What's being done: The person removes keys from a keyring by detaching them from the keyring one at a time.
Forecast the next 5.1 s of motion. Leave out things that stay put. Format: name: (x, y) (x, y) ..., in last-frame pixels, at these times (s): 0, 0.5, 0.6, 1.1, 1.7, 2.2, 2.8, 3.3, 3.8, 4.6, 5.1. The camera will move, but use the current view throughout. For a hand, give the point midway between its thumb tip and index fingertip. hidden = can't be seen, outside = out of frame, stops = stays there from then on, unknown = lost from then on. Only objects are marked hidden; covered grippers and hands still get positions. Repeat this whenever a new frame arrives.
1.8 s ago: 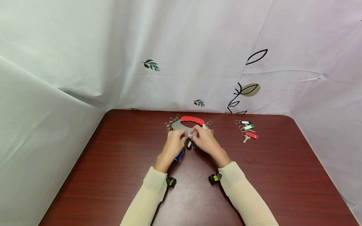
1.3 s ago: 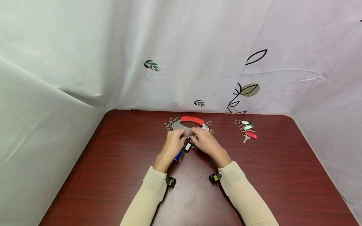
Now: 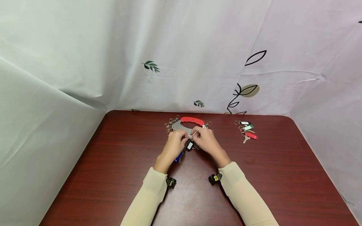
key with black tag: (190, 145) (189, 147) (189, 147) (189, 147) (189, 146) (194, 138) (207, 131) (210, 130) (224, 129) (256, 136) (263, 142)
left hand: (185, 140) (184, 140) (184, 139) (184, 139) (184, 140) (185, 143) (186, 148) (183, 141) (175, 137) (166, 144) (162, 149)
right hand: (191, 136) (188, 137) (187, 137) (187, 137) (190, 136) (195, 129) (207, 122) (212, 121) (228, 119) (257, 126) (263, 136)

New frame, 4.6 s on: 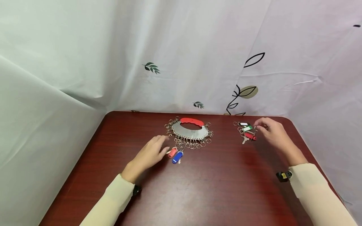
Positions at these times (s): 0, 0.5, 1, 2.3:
key with black tag: (255, 136) (262, 142) (252, 142) (255, 142)
left hand: (166, 145) (162, 150) (166, 150) (172, 149)
right hand: (255, 127) (262, 136) (249, 138) (216, 135)

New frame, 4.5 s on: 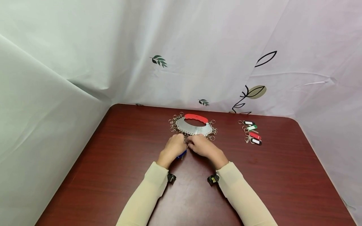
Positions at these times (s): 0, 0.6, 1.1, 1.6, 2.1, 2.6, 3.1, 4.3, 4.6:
key with blue tag: (183, 153) (182, 149) (184, 145) (185, 144) stops
left hand: (181, 146) (181, 139) (183, 136) stops
right hand: (184, 145) (185, 139) (186, 137) (187, 135) stops

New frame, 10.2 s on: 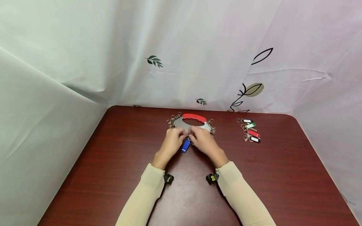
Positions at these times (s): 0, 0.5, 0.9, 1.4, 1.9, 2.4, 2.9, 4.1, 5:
key with blue tag: (186, 146) (186, 146) (187, 145) (187, 144) (187, 145) (186, 146) (187, 146) (186, 146) (201, 132)
left hand: (183, 137) (183, 136) (183, 137) (183, 137) (183, 137) (182, 137) (183, 137) (183, 141) (182, 144)
right hand: (187, 135) (187, 135) (189, 134) (190, 133) (189, 135) (187, 136) (189, 135) (191, 136) (203, 123)

